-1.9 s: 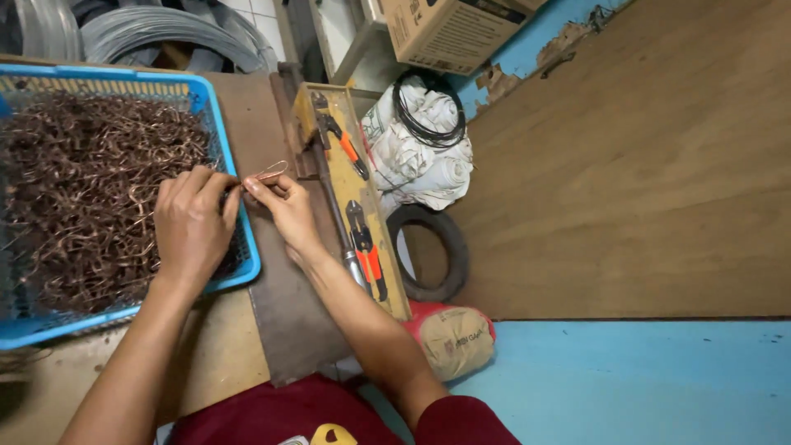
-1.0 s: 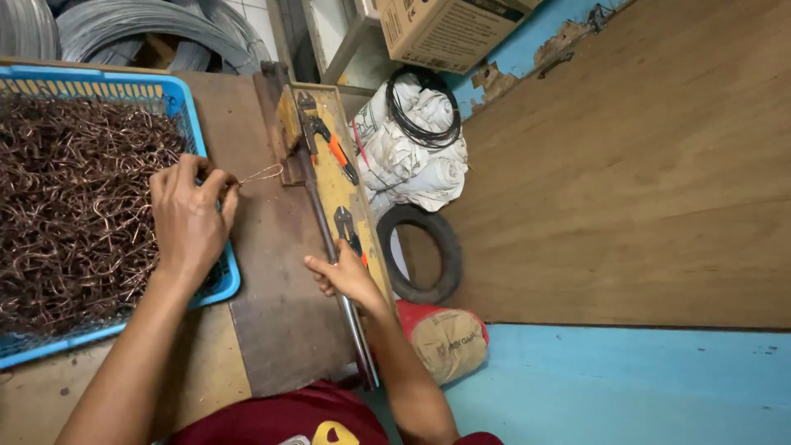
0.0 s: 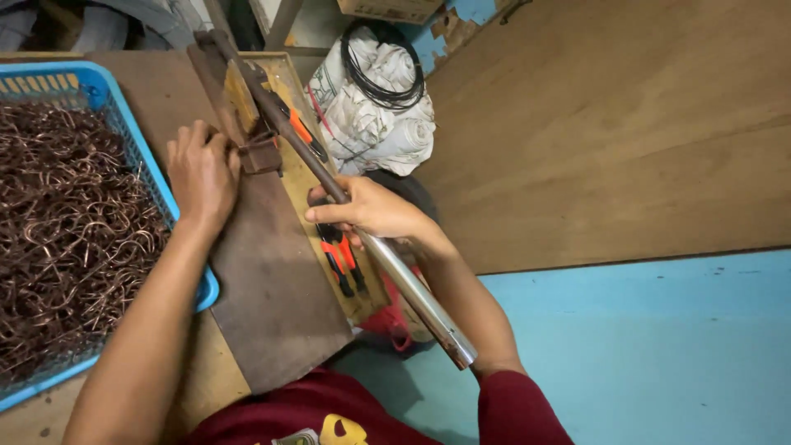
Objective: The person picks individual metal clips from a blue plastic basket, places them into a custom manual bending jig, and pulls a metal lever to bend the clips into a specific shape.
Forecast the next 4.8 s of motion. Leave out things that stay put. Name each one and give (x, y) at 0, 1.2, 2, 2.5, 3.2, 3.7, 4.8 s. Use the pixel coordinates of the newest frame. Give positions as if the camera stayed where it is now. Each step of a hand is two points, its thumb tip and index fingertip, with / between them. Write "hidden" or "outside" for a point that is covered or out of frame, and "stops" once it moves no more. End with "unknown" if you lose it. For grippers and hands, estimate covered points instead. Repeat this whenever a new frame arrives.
long metal jig lever: (340, 195) (306, 222) (303, 219) (304, 220) (305, 219) (304, 226) (308, 231)
copper wire clip: (251, 147) (243, 130) (246, 131) (246, 130) (240, 126) (241, 134) (218, 182)
left hand: (232, 156)/(226, 155) (232, 134)/(226, 133) (230, 129)/(232, 123) (236, 128)/(223, 131) (233, 128)/(226, 127) (234, 132)/(231, 129) (200, 194)/(194, 194)
right hand: (309, 215)/(311, 199) (295, 241)/(302, 239) (297, 232)/(308, 223) (291, 228)/(310, 245) (298, 230)/(310, 236) (296, 232)/(308, 240) (299, 244)/(311, 239)

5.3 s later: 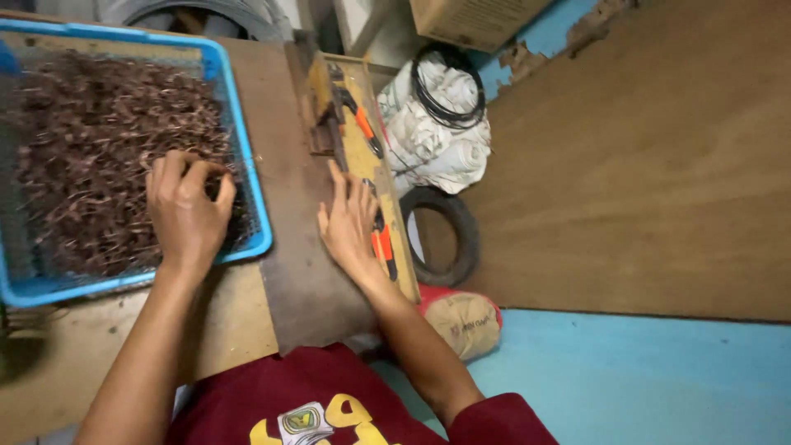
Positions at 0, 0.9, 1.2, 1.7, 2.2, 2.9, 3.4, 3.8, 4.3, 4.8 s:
copper wire clip: hidden hidden hidden hidden outside (16, 204) (157, 174) (212, 165) (266, 162) (308, 147)
left hand: (221, 175)/(218, 172) outside outside outside outside outside (151, 183)/(136, 173) (210, 175)/(201, 159) (252, 171)/(244, 160) (280, 157)/(276, 154)
right hand: (320, 206)/(331, 165) (62, 253)/(41, 224) outside outside outside (42, 198)/(43, 186) (157, 180)/(164, 169) (217, 180)/(214, 165) (267, 160)/(267, 150) (334, 155)/(344, 148)

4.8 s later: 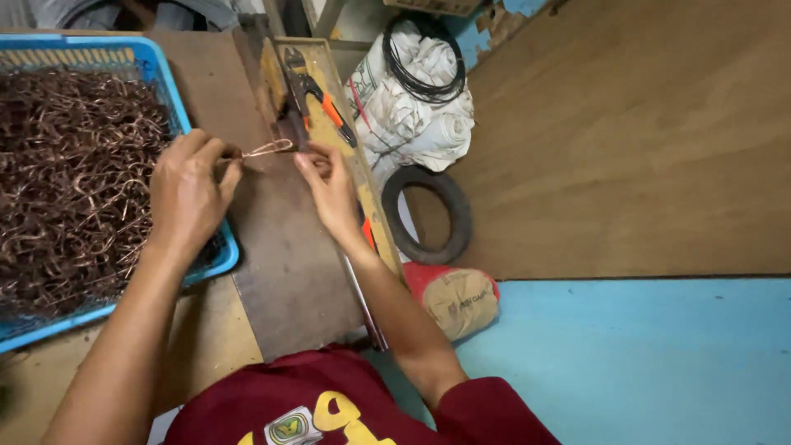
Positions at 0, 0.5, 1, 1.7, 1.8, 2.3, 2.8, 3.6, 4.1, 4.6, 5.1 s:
long metal jig lever: (332, 198) (329, 199) (346, 167) (328, 195) (327, 196) (327, 196) (328, 197) (325, 193) (339, 209) (333, 206) (336, 198)
copper wire clip: (266, 150) (266, 137) (289, 122) (276, 110) (274, 106) (275, 107) (274, 106) (273, 99) (274, 100) (279, 108) (284, 121)
left hand: (236, 165)/(231, 162) (244, 150)/(237, 146) (270, 129)/(265, 130) (265, 110)/(264, 106) (264, 108)/(265, 106) (264, 108)/(266, 107) (257, 108)/(265, 104) (264, 104)/(259, 105) (268, 104)/(265, 104) (269, 109)/(269, 111) (273, 124)/(271, 124)
right hand: (296, 156)/(309, 145) (306, 208)/(311, 200) (326, 177)/(321, 165) (305, 208)/(309, 193) (309, 203)/(309, 195) (314, 201)/(320, 202) (315, 202)/(328, 193) (311, 203)/(333, 192) (325, 221)/(347, 205) (320, 213)/(338, 202) (313, 203)/(330, 212)

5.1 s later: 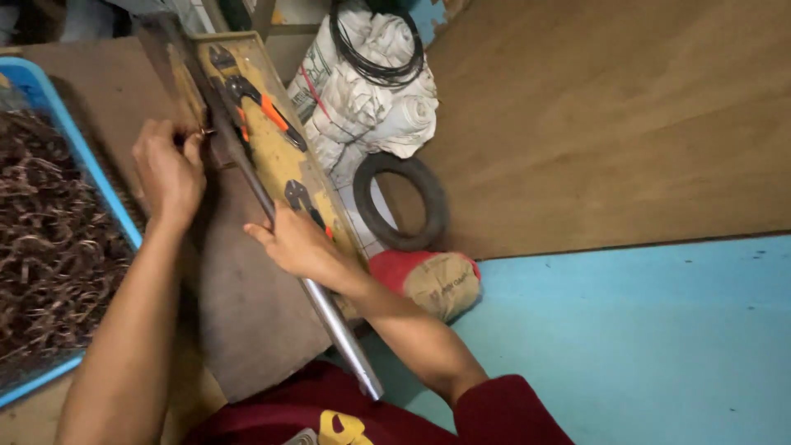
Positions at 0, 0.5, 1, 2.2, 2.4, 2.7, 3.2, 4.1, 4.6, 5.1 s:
long metal jig lever: (273, 216) (274, 220) (259, 219) (259, 219) (259, 219) (259, 219) (259, 219) (259, 219) (270, 218) (278, 174)
copper wire clip: (205, 132) (177, 172) hidden hidden hidden hidden hidden hidden hidden hidden
copper wire clip: hidden hidden hidden hidden outside outside outside (48, 223) (177, 167) (218, 124)
left hand: (192, 137)/(189, 138) (156, 186)/(152, 187) (37, 296)/(16, 296) outside outside outside outside (8, 253)/outside (149, 181)/(138, 180) (193, 139)/(187, 137)
right hand: (247, 226)/(271, 231) (257, 235)/(273, 232) (246, 234)/(255, 185) outside outside outside outside (120, 223)/(138, 186) (258, 235)/(265, 230) (260, 186)/(253, 180)

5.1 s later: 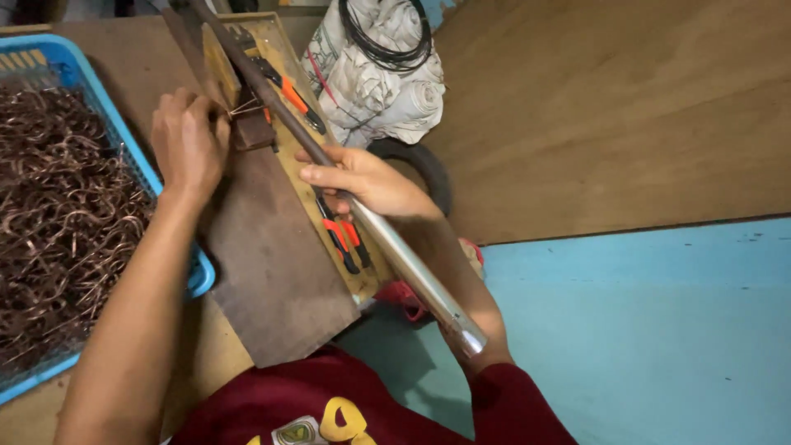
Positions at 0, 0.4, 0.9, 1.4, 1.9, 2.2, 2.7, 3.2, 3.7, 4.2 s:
long metal jig lever: (321, 158) (324, 170) (309, 198) (305, 199) (303, 199) (302, 202) (303, 200) (312, 203) (309, 207) (296, 211)
copper wire clip: (246, 109) (241, 107) (226, 101) (223, 98) (222, 100) (224, 98) (227, 94) (231, 97) (226, 99) (223, 103)
left hand: (222, 124)/(216, 122) (215, 115)/(214, 118) (212, 102)/(212, 102) (210, 99)/(212, 96) (212, 104)/(213, 93) (214, 96)/(208, 70) (214, 97)/(219, 82) (227, 103)/(223, 101) (226, 106)/(219, 104) (210, 102)/(210, 102)
right hand: (305, 170)/(295, 164) (302, 184)/(291, 166) (290, 218)/(289, 198) (293, 209)/(302, 208) (282, 201)/(308, 227) (281, 199)/(296, 215) (286, 202)/(308, 225) (298, 206)/(314, 225) (292, 203)/(304, 221) (275, 232)/(305, 238)

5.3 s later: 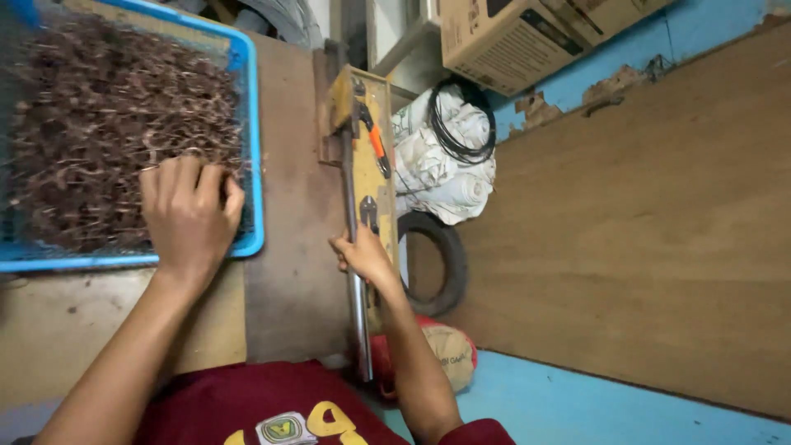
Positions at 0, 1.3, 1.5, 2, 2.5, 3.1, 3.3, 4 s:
copper wire clip: hidden hidden hidden outside outside (215, 168) (261, 175) (306, 160)
left hand: (221, 175)/(217, 183) outside outside outside outside (184, 169)/(186, 160) (235, 166)/(232, 162) (292, 149)/(280, 152)
right hand: (332, 238)/(345, 244) outside outside outside (14, 192)/(8, 172) (248, 175)/(242, 167) (282, 181)/(280, 172) (348, 222)/(346, 216)

